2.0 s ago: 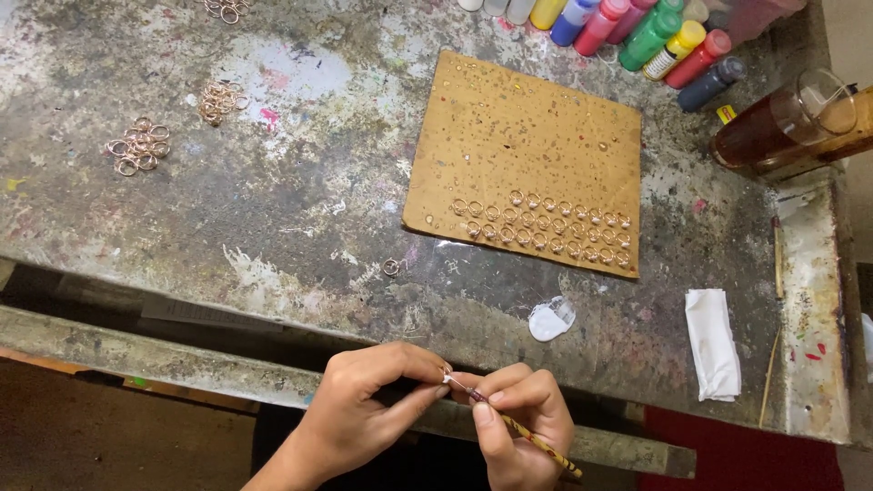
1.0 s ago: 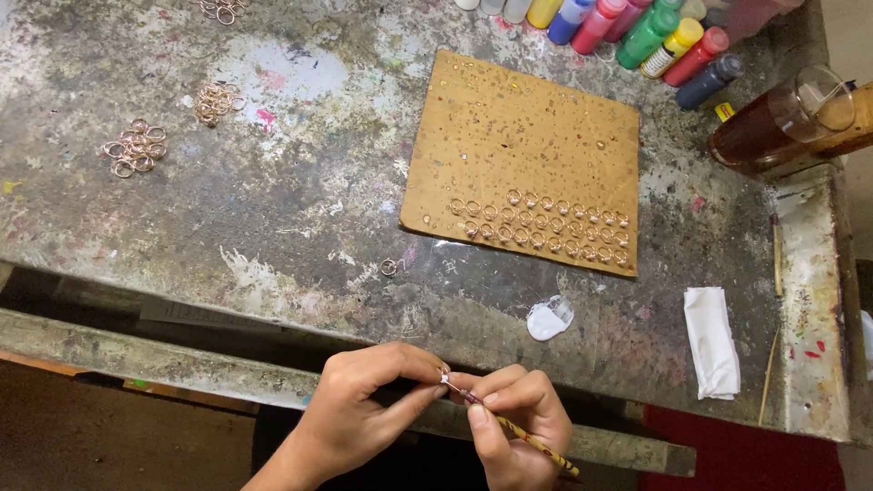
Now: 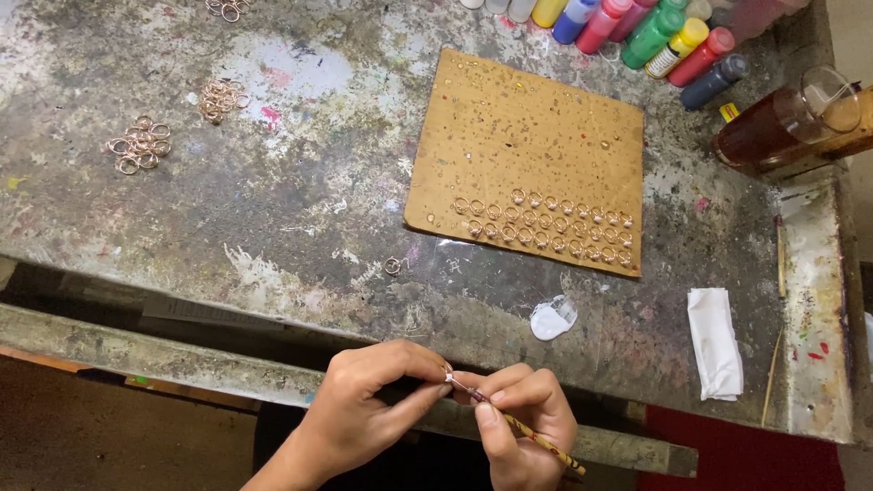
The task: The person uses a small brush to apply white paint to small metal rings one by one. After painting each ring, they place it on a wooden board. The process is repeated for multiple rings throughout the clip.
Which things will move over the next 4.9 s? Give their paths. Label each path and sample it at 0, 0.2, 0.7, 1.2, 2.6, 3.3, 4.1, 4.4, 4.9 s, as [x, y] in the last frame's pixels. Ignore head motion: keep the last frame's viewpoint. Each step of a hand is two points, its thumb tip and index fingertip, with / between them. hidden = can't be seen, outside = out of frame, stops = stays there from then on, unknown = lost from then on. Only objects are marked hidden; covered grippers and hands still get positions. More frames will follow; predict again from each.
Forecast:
small yellow-handled paintbrush: [518, 426] [517, 426] [517, 426] [517, 424] [529, 433] [628, 381] [517, 420] stops
left hand: [447, 383]/[446, 381] [448, 382]/[446, 381] [448, 382]/[448, 380] [447, 381]/[448, 379] [446, 383]/[441, 382] [444, 387]/[440, 388] [432, 386]/[429, 389] stops
right hand: [484, 405]/[495, 407] [481, 405]/[493, 407] [481, 404]/[493, 407] [483, 405]/[495, 407] [499, 414]/[510, 414] [593, 359]/[590, 355] [485, 408]/[498, 405] stops

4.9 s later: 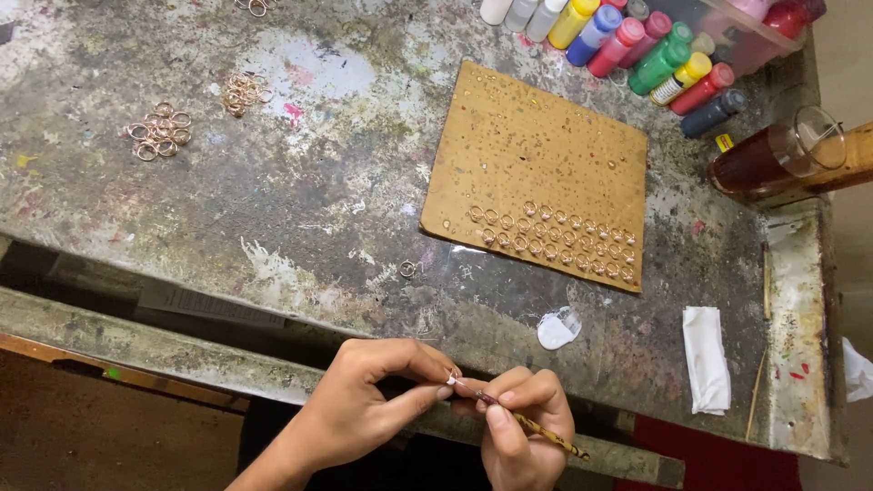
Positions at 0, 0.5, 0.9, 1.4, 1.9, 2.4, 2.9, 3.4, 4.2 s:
small yellow-handled paintbrush: [522, 420] [520, 422] [522, 422] [521, 421] [523, 420] [522, 420] [547, 442] [562, 450] [567, 449]
small rose-gold metal ring: [452, 378] [451, 378] [451, 379] [450, 378] [451, 378] [450, 378] [455, 379] [482, 300] [515, 205]
left hand: [447, 387]/[446, 390] [450, 389]/[447, 389] [450, 389]/[447, 389] [449, 389]/[444, 390] [449, 389]/[443, 390] [449, 388]/[443, 389] [451, 388]/[451, 389] [513, 242]/[511, 242] [516, 205]/[516, 204]
right hand: [492, 408]/[505, 405] [489, 411]/[501, 408] [492, 411]/[503, 407] [489, 409]/[502, 404] [493, 407]/[504, 403] [491, 406]/[502, 405] [518, 424]/[526, 424] [524, 440]/[535, 440] [529, 434]/[536, 436]

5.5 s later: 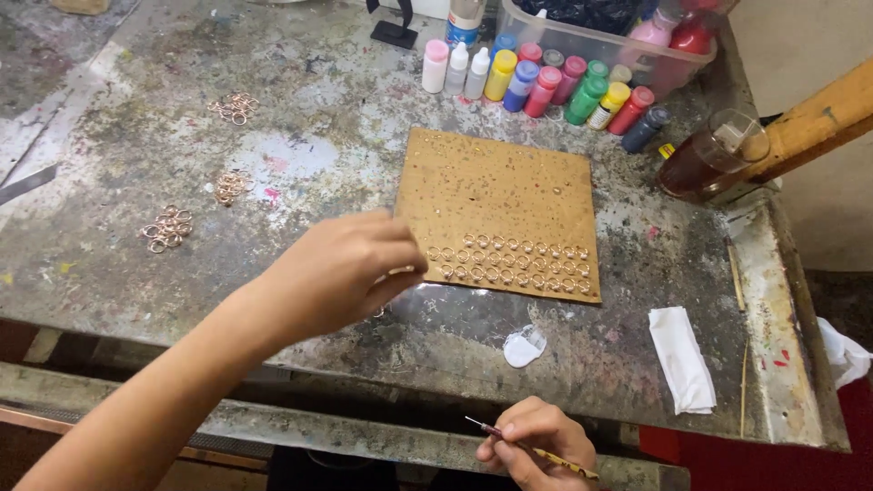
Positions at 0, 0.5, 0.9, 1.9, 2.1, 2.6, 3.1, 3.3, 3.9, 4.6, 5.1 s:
small yellow-handled paintbrush: [532, 449] [525, 447] [541, 456] [572, 385] [572, 386] [598, 387] [514, 449] [501, 442] stops
small rose-gold metal ring: [378, 312] [382, 309] [361, 328] [404, 415] [420, 412] [435, 405] stops
left hand: [423, 278]/[422, 272] [377, 319]/[374, 299] [360, 344]/[356, 342] [401, 420]/[400, 417] [419, 420]/[417, 417] [431, 417]/[430, 413] [430, 414]/[428, 410] [428, 415]/[426, 413] stops
right hand: [498, 443]/[503, 436] [491, 443]/[495, 441] [520, 442]/[512, 437] [550, 372]/[549, 373] [550, 373]/[549, 373] [579, 375]/[581, 373] [495, 439]/[489, 434] [467, 428]/[480, 432] [461, 427]/[473, 431] stops

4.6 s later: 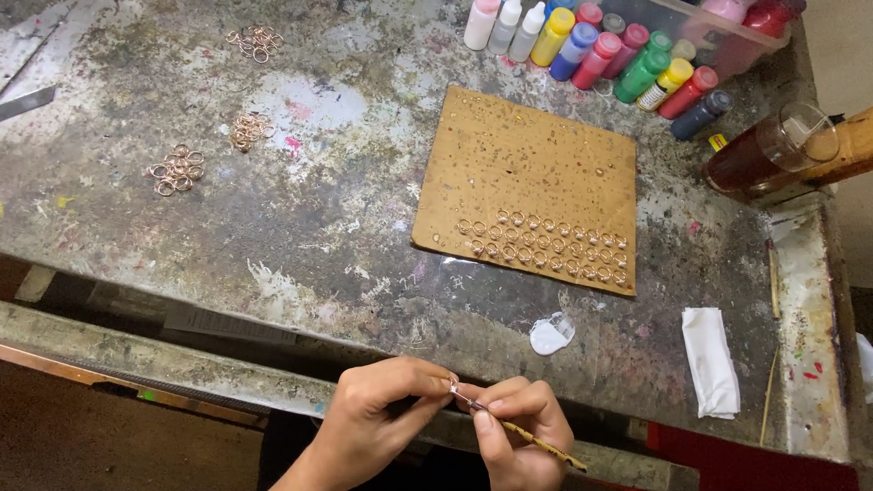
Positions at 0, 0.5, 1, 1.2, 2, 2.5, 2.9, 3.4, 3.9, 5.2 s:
small yellow-handled paintbrush: [518, 430] [519, 433] [518, 433] [518, 433] [518, 433] [519, 434] [519, 435] [518, 434] [617, 424] [539, 437]
right hand: [482, 411]/[494, 416] [483, 413]/[493, 416] [481, 414]/[492, 418] [480, 414]/[491, 418] [485, 414]/[493, 418] [482, 414]/[492, 418] [482, 415]/[492, 418] [484, 413]/[494, 417] [580, 399]/[582, 391] [521, 427]/[518, 418]

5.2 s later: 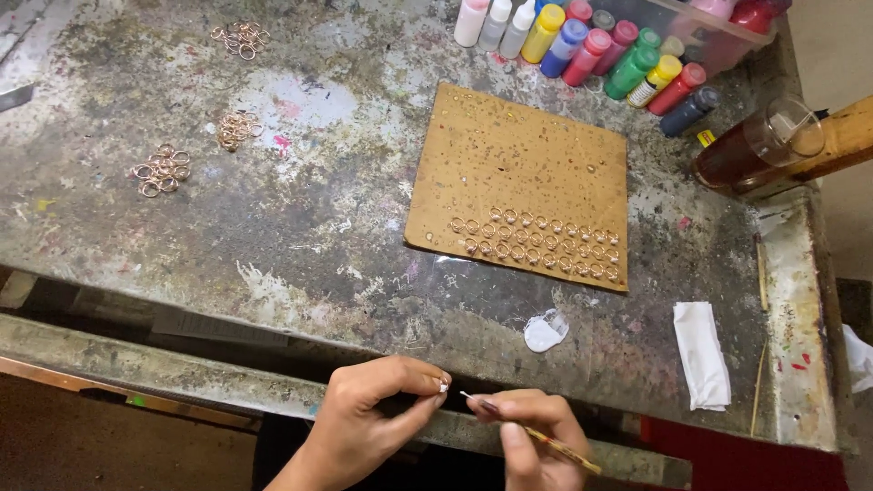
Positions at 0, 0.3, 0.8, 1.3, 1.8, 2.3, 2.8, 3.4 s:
small yellow-handled paintbrush: [532, 432] [514, 428] stops
right hand: [514, 423]/[511, 415] [477, 411]/[488, 415] stops

